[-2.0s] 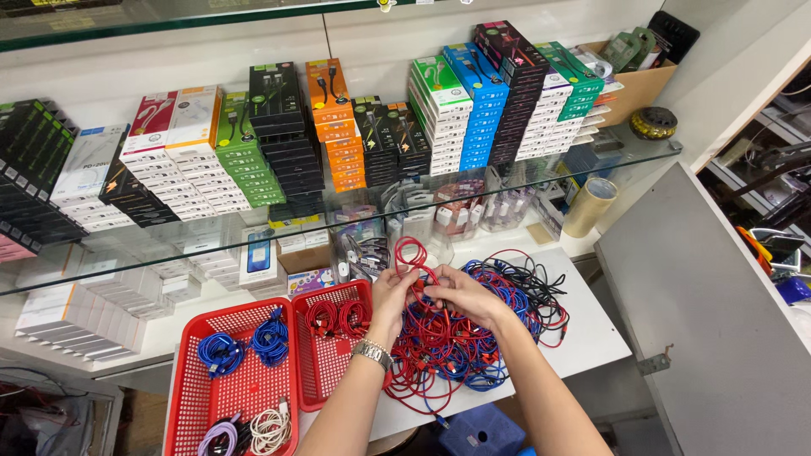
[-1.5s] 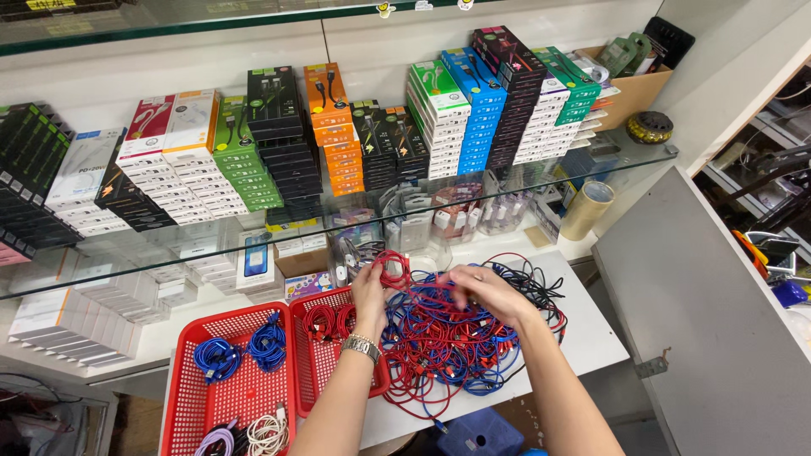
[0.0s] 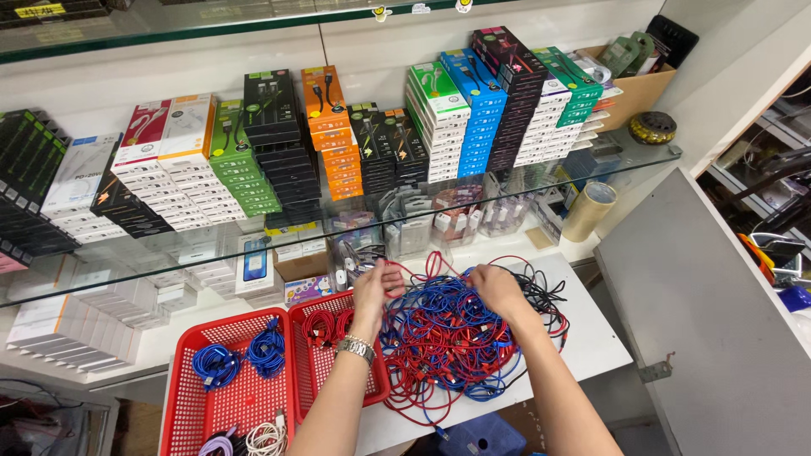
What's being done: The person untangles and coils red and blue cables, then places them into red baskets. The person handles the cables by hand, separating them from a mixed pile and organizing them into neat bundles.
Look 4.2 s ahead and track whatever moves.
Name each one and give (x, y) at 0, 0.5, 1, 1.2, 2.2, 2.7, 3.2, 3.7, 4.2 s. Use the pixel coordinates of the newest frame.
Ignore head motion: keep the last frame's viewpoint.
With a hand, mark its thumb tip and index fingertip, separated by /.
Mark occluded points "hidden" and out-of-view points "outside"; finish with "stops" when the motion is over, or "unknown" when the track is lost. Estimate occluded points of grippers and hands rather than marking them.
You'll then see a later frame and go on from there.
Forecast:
red braided cable: (428, 267) (452, 251) (459, 238) (456, 243) (404, 275) (391, 257) (394, 288) (368, 260) (404, 283)
left hand: (380, 262)/(397, 271) (397, 274)/(385, 265) (402, 272)/(410, 287) (392, 281)/(400, 288) (392, 277)/(395, 294) (358, 256)/(375, 257) (383, 283)/(385, 297) (348, 236)/(356, 236) (387, 264)/(400, 274)
right hand: (464, 274)/(465, 284) (486, 248)/(484, 252) (515, 219)/(516, 221) (530, 213)/(529, 216) (422, 272)/(418, 284) (424, 278)/(419, 293) (417, 285)/(414, 295) (397, 310)/(388, 325) (430, 259)/(422, 270)

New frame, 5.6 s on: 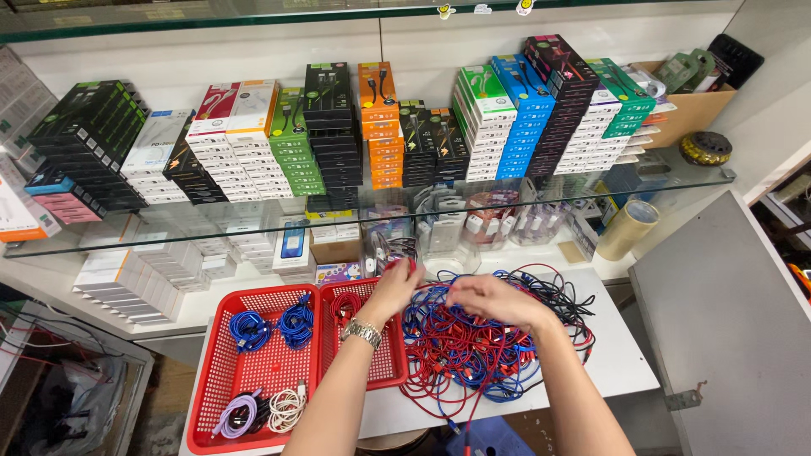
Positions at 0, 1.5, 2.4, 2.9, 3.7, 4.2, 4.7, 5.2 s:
red braided cable: (405, 266) (404, 251) (428, 270) (436, 269) (375, 281) (343, 295) (342, 297) (345, 307)
left hand: (423, 259)/(418, 266) (414, 252)/(409, 258) (424, 278)/(419, 267) (427, 273)/(427, 264) (365, 286)/(359, 278) (333, 303)/(324, 294) (336, 298)/(329, 291) (383, 270)/(381, 268)
right hand: (455, 297)/(450, 308) (416, 292)/(418, 295) (442, 281)/(445, 276) (446, 272)/(445, 258) (390, 272)/(389, 266) (355, 284)/(351, 279) (351, 283)/(349, 278) (389, 272)/(387, 266)

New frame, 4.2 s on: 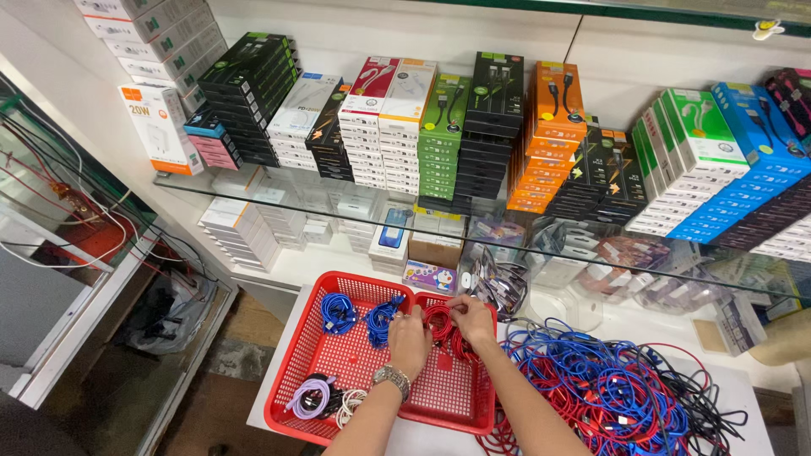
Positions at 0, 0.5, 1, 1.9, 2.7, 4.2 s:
red braided cable: hidden hidden hidden hidden (586, 410) (579, 357)
left hand: (428, 330)/(421, 317) (431, 324)/(426, 313) (493, 314)/(490, 311) (575, 369)/(570, 365) (594, 386)/(589, 379) (591, 348)/(598, 356)
right hand: (451, 311)/(448, 305) (446, 308)/(446, 301) (496, 316)/(494, 307) (572, 427)/(578, 405) (601, 419)/(597, 419) (585, 374)/(583, 369)

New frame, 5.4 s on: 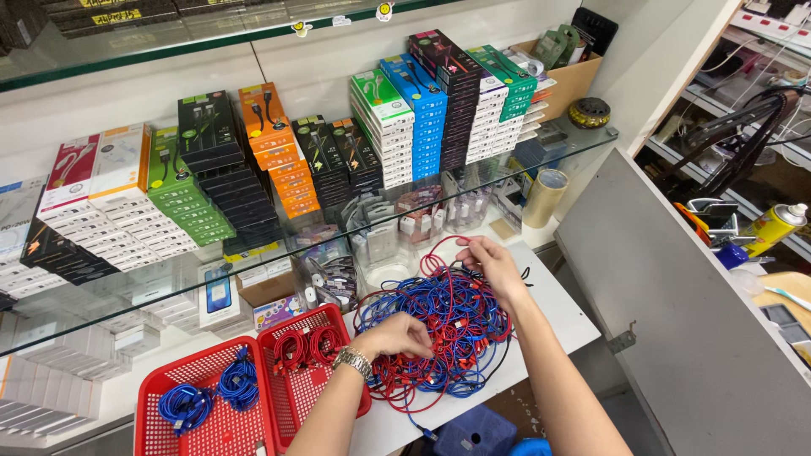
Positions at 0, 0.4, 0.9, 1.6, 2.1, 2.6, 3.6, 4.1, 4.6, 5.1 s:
red braided cable: (440, 257) (430, 263) (411, 277) (403, 282) (455, 293) (455, 292) (414, 266) (390, 275) (431, 295) (421, 311)
left hand: (431, 356)/(427, 350) (425, 284)/(427, 265) (403, 278)/(407, 279) (389, 272)/(404, 272) (352, 263)/(361, 268) (448, 298)/(460, 311) (391, 265)/(399, 280) (392, 271)/(401, 276) (415, 284)/(426, 296) (419, 302)/(421, 322)
right hand: (472, 244)/(458, 243) (455, 251)/(442, 256) (446, 267)/(447, 277) (464, 276)/(457, 282) (549, 292)/(552, 299) (482, 258)/(471, 259) (471, 255)/(460, 253) (413, 320)/(409, 332) (441, 281)/(435, 287) (448, 283)/(440, 294)

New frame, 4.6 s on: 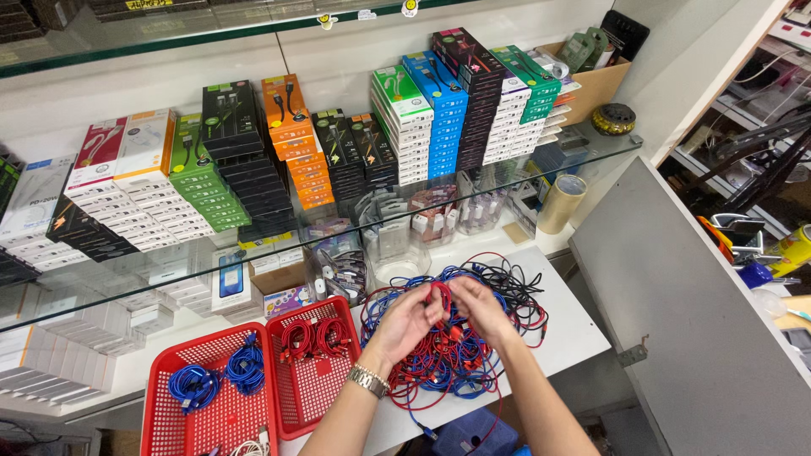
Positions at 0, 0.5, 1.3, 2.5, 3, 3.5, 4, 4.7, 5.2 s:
red braided cable: (441, 299) (430, 314) (370, 267) (415, 322) (393, 278) (433, 294) (420, 289) (436, 301) (398, 279)
left hand: (426, 286)/(436, 299) (428, 304)/(430, 325) (342, 256)/(350, 251) (420, 312)/(426, 325) (403, 277)/(406, 281) (426, 283)/(434, 293) (424, 286)/(419, 290) (432, 287)/(440, 297) (409, 275)/(410, 272)
right hand: (452, 286)/(446, 291) (459, 288)/(450, 298) (433, 335)/(421, 339) (450, 295)/(443, 305) (409, 340)/(402, 351) (454, 307)/(444, 308) (437, 304)/(438, 300) (437, 319)/(438, 290) (428, 320)/(432, 317)

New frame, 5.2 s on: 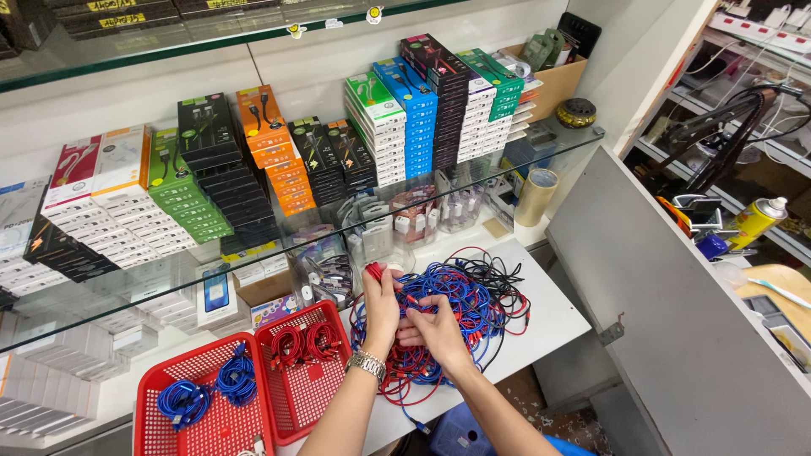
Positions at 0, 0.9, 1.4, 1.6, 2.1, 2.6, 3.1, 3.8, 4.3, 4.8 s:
red braided cable: (379, 275) (435, 295) (423, 301) (426, 307) (402, 298) (347, 336) (303, 370) (302, 384) stops
red braided cable: hidden hidden hidden hidden hidden hidden hidden hidden (410, 321) (480, 263)
left hand: (390, 271)/(391, 269) (431, 298)/(436, 292) (425, 309)/(427, 298) (428, 319)/(425, 308) (406, 295)/(396, 289) (335, 343)/(325, 341) (300, 385)/(288, 382) (324, 342)/(316, 332) (389, 311)/(397, 309) (382, 298)/(380, 324)
right hand: (412, 313)/(415, 310) (435, 293)/(439, 294) (428, 301)/(430, 299) (428, 310)/(431, 305) (414, 302)/(414, 289) (352, 329)/(350, 318) (306, 366)/(303, 354) (351, 319)/(352, 316) (418, 275)/(420, 276) (528, 226)/(526, 228)

